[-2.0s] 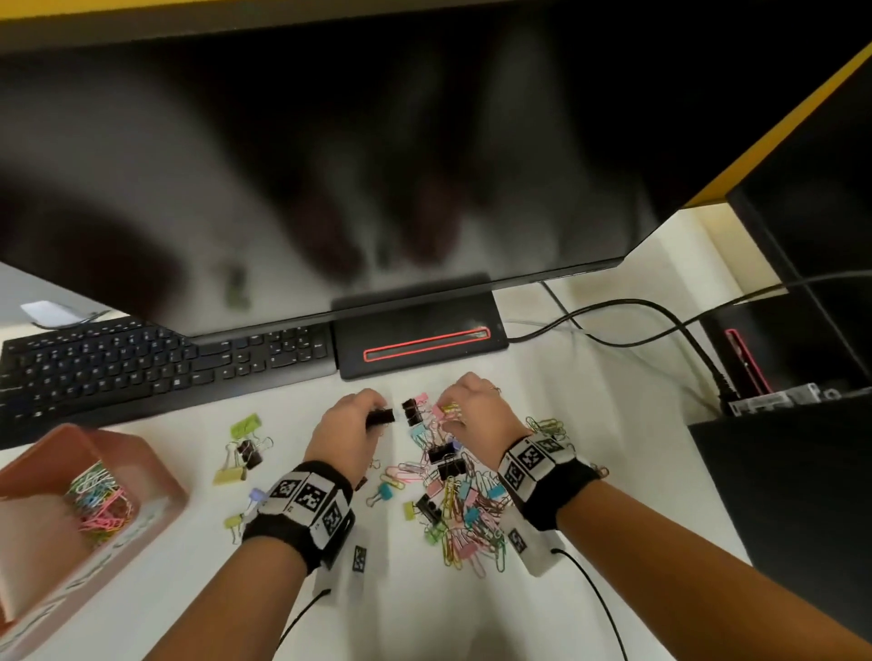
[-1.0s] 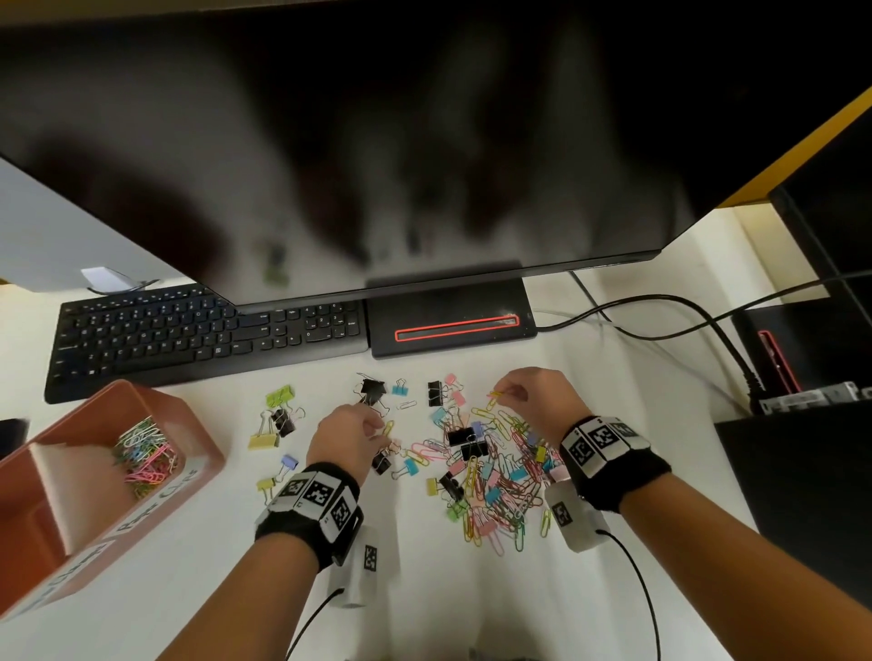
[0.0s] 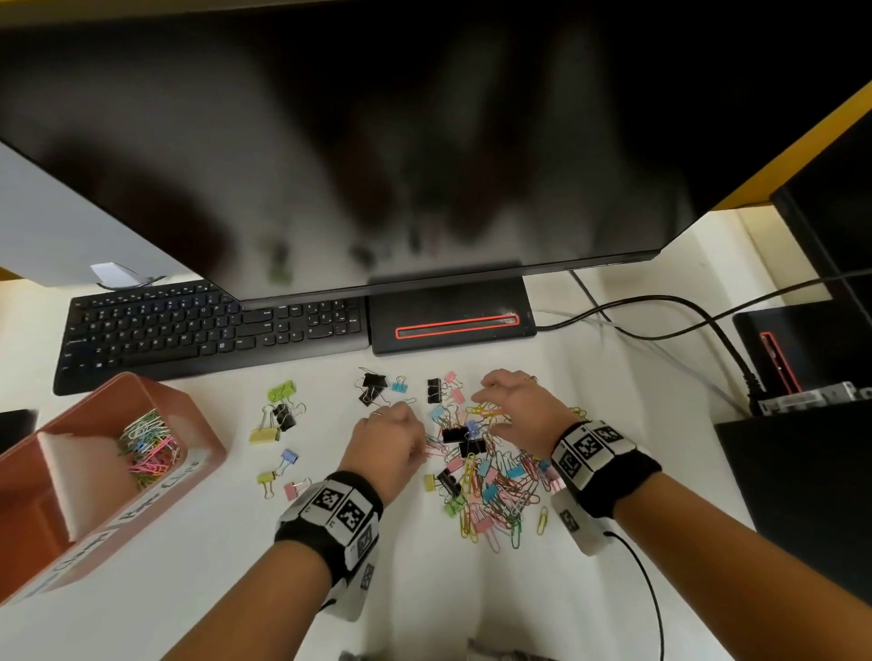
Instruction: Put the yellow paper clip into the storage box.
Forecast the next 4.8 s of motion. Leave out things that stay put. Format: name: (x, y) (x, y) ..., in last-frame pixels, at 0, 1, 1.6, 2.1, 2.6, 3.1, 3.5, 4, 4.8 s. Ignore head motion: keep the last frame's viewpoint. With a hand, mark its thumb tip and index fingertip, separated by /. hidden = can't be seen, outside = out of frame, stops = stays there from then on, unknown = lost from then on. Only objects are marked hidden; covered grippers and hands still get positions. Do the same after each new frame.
yellow paper clip: (481, 411) (475, 417) (415, 395) (101, 433) hidden hidden hidden hidden hidden
black binder clip: (377, 443) (377, 443) (377, 443) (377, 443) (377, 443) (378, 440) hidden hidden (325, 445)
black binder clip: (455, 433) (455, 433) (455, 433) (455, 433) (460, 428) (465, 422) (519, 391) (529, 383) (529, 383)
left hand: (424, 447)/(427, 444) (407, 440)/(424, 439) (283, 441)/(282, 444) (85, 455)/(101, 422) (317, 453)/(324, 425) (389, 451)/(388, 430) (371, 436)/(351, 413) (381, 408)/(385, 409) (407, 407)/(409, 407)
right hand: (488, 422)/(472, 396) (487, 412)/(478, 409) (424, 392)/(421, 398) (87, 448)/(107, 415) (427, 434)/(437, 409) (451, 432)/(450, 407) (492, 399)/(493, 379) (494, 412)/(481, 403) (481, 436)/(479, 440)

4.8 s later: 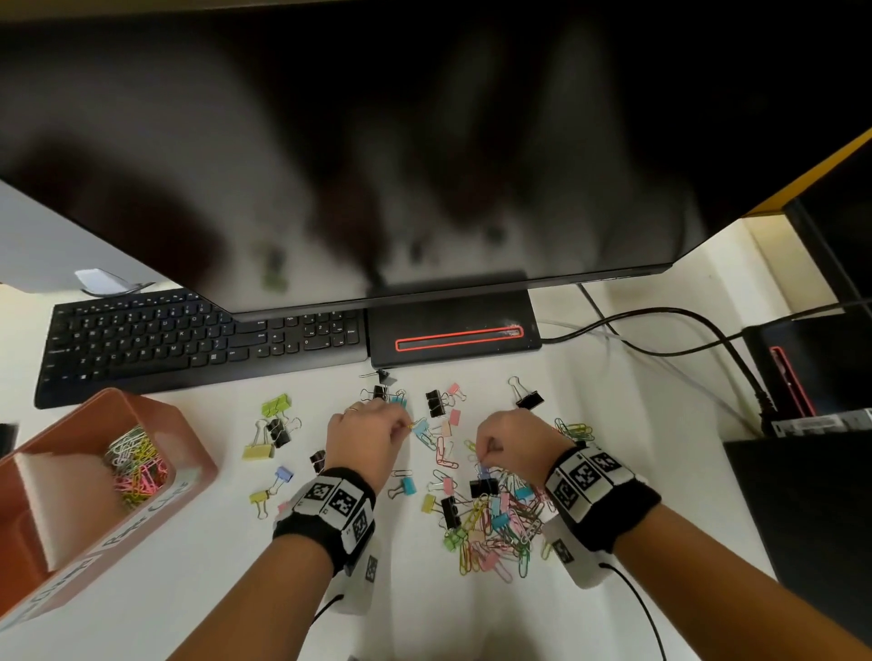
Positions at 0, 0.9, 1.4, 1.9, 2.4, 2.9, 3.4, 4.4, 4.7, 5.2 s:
yellow paper clip: hidden (475, 428) (468, 440) (461, 452) (453, 465) (490, 417) (486, 426) (478, 443) stops
light blue binder clip: (420, 428) (420, 428) (420, 428) (420, 428) (420, 428) (420, 428) (411, 432) (396, 440) (415, 447) (417, 450)
left hand: (406, 423)/(408, 423) (410, 422)/(413, 428) (379, 449)/(400, 429) (404, 465)/(408, 461) (398, 464)/(405, 458) (403, 457)/(412, 460) (409, 479)/(420, 470) (384, 450)/(387, 433) (400, 445)/(401, 443) (383, 433)/(387, 436)
right hand: (483, 455)/(481, 459) (483, 422)/(479, 422) (461, 439)/(456, 443) (456, 455)/(445, 460) (460, 458)/(448, 455) (490, 417)/(484, 411) (487, 443)/(473, 444) stops

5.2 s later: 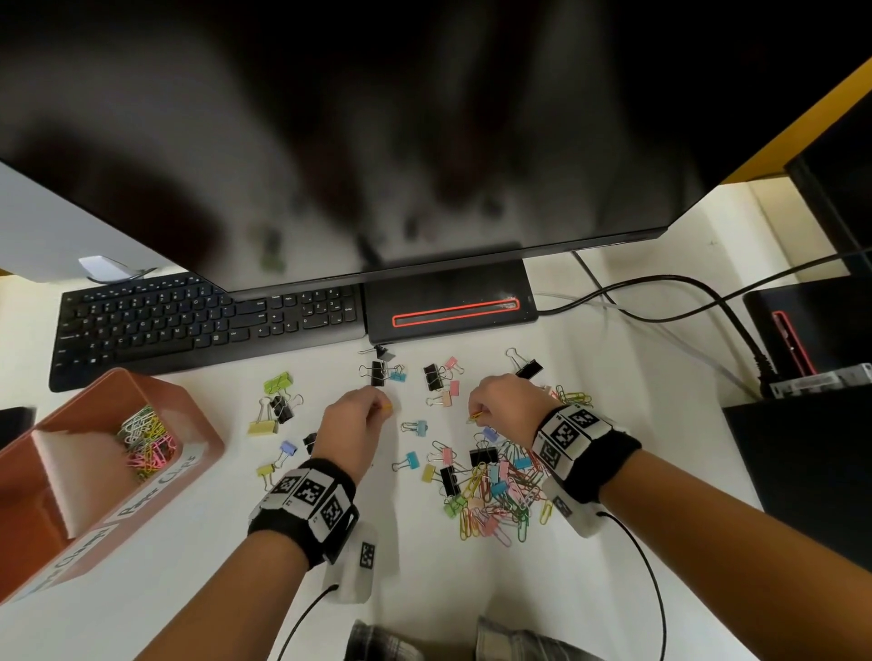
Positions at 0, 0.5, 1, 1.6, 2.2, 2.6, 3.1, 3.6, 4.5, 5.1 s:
yellow paper clip: (474, 416) (451, 423) (506, 411) (511, 414) (226, 428) (86, 450) hidden hidden hidden hidden
left hand: (381, 406)/(386, 409) (405, 461)/(413, 440) (437, 437)/(446, 439) (421, 432)/(421, 437) (153, 445)/(145, 453) (85, 459)/(110, 426) (292, 499)/(293, 443) (296, 497)/(263, 479) (270, 492)/(263, 500) (471, 561)/(485, 518)
right hand: (482, 413)/(472, 411) (456, 419)/(450, 418) (507, 411)/(501, 410) (515, 413)/(508, 412) (230, 430)/(228, 433) (91, 451)/(81, 426) (388, 451)/(383, 413) (427, 417)/(421, 398) (477, 464)/(467, 464) (539, 528)/(514, 490)

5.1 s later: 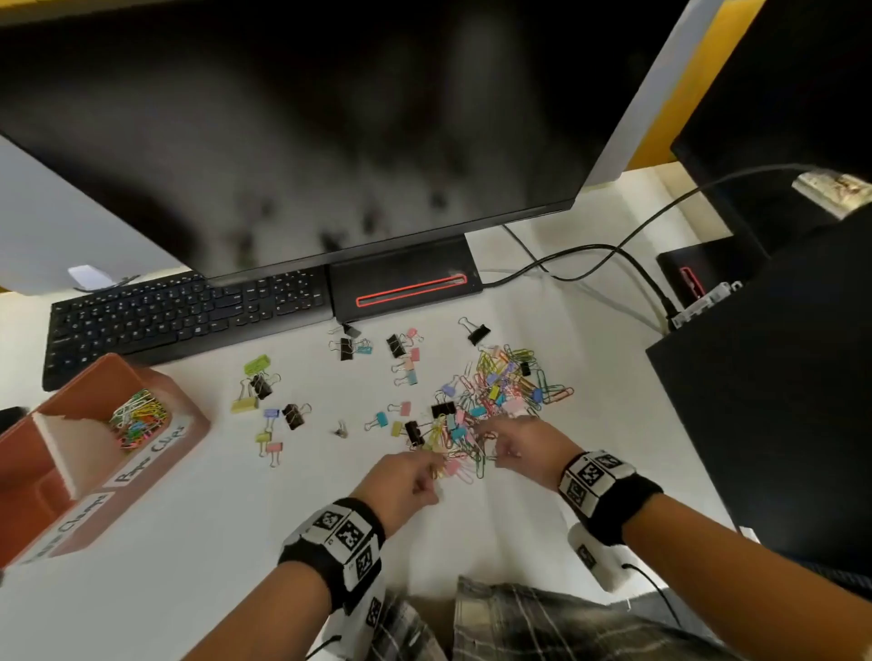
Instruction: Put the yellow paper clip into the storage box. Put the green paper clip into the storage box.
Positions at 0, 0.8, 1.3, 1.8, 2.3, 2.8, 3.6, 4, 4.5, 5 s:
yellow paper clip: hidden hidden hidden (430, 468) (435, 450) (433, 452) (85, 415) hidden hidden hidden
pink paper clip: hidden hidden hidden hidden (475, 419) (478, 404) (94, 404) hidden hidden hidden
left hand: (438, 493)/(449, 457) (422, 408)/(418, 411) (413, 397)/(408, 402) (429, 470)/(430, 463) (435, 450)/(428, 450) (423, 447)/(421, 452) (76, 429)/(82, 407) (246, 418)/(258, 395) (399, 431)/(410, 396) (418, 424)/(421, 391)
right hand: (496, 461)/(473, 433) (484, 418)/(481, 411) (485, 410)/(475, 398) (496, 423)/(493, 413) (477, 420)/(471, 412) (483, 406)/(474, 397) (93, 412)/(84, 379) (361, 413)/(353, 395) (441, 452)/(436, 426) (462, 412)/(453, 399)

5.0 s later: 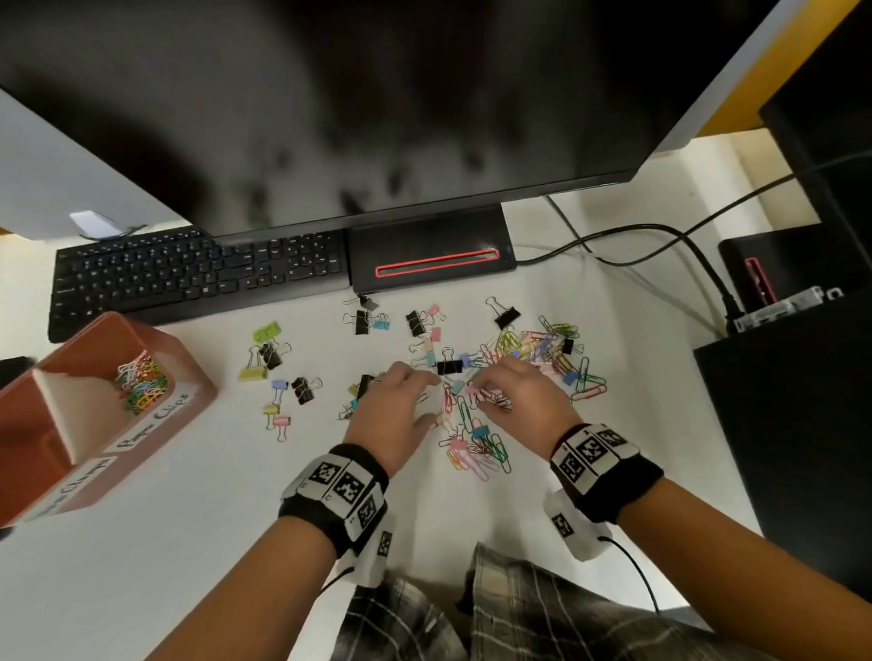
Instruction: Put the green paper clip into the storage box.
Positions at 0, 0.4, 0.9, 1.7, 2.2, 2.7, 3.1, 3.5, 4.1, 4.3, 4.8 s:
black binder clip: (450, 367) (447, 365) (474, 321) stops
pink paper clips: hidden hidden hidden (453, 429) (428, 411) hidden hidden hidden hidden hidden (441, 412)
left hand: (433, 412)/(439, 377) (444, 421)/(449, 394) (385, 403)/(390, 379) (454, 438)/(453, 426) (426, 430)/(425, 420) (436, 452)/(425, 451) (427, 411)/(426, 412) (392, 407)/(387, 405) (447, 451)/(430, 396) (465, 455)/(449, 392) (446, 420)/(445, 398)
right hand: (481, 403)/(473, 388) (450, 368)/(442, 361) (475, 324)/(474, 299) (494, 427)/(493, 414) (480, 420)/(477, 405) (479, 393)/(474, 381) (469, 403)/(473, 372) (502, 426)/(489, 399) (477, 461)/(471, 401) (481, 428)/(477, 412) (485, 413)/(481, 405)

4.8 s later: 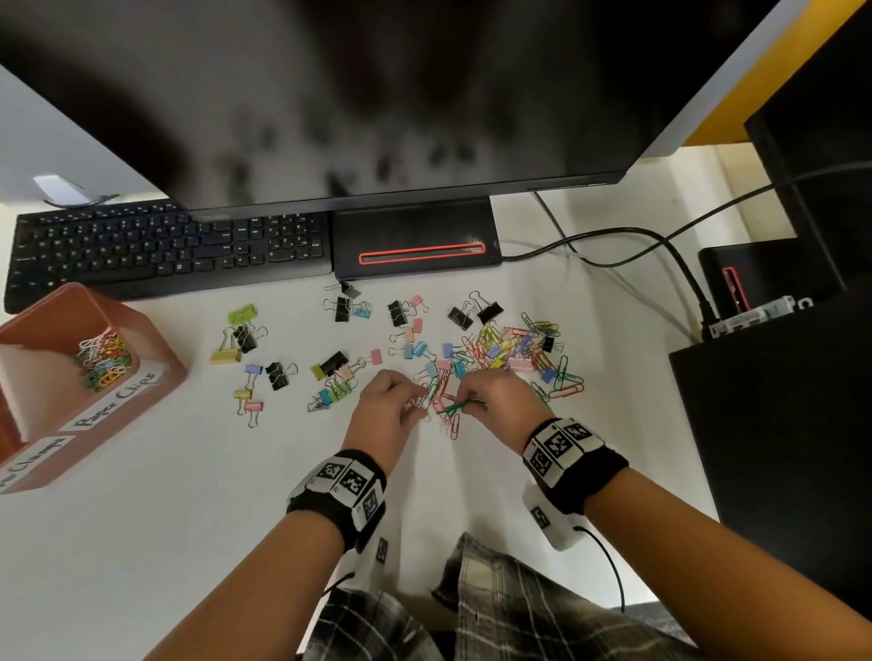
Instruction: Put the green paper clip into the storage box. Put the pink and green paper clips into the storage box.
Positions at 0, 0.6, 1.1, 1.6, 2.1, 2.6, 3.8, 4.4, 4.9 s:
green paper clip: (459, 405) (455, 399) (457, 383) (273, 349) (33, 356) hidden hidden hidden hidden
pink paper clips: (418, 403) (415, 401) (322, 381) (197, 355) (38, 346) hidden hidden hidden hidden
pink and green paper clips: hidden hidden hidden hidden hidden hidden (466, 400) (466, 423) (478, 390)
left hand: (423, 412)/(423, 390) (412, 407)/(412, 402) (407, 403)/(418, 401) (193, 363)/(192, 366) (56, 371)/(55, 339) (322, 435)/(334, 410) (398, 432)/(390, 436) (422, 429)/(424, 415) (415, 426)/(414, 428)
right hand: (462, 406)/(459, 399) (463, 398)/(458, 394) (466, 383)/(460, 375) (291, 353)/(286, 345) (44, 359)/(35, 341) (459, 431)/(453, 404) (468, 403)/(456, 397) (475, 420)/(462, 416) (484, 394)/(470, 370)

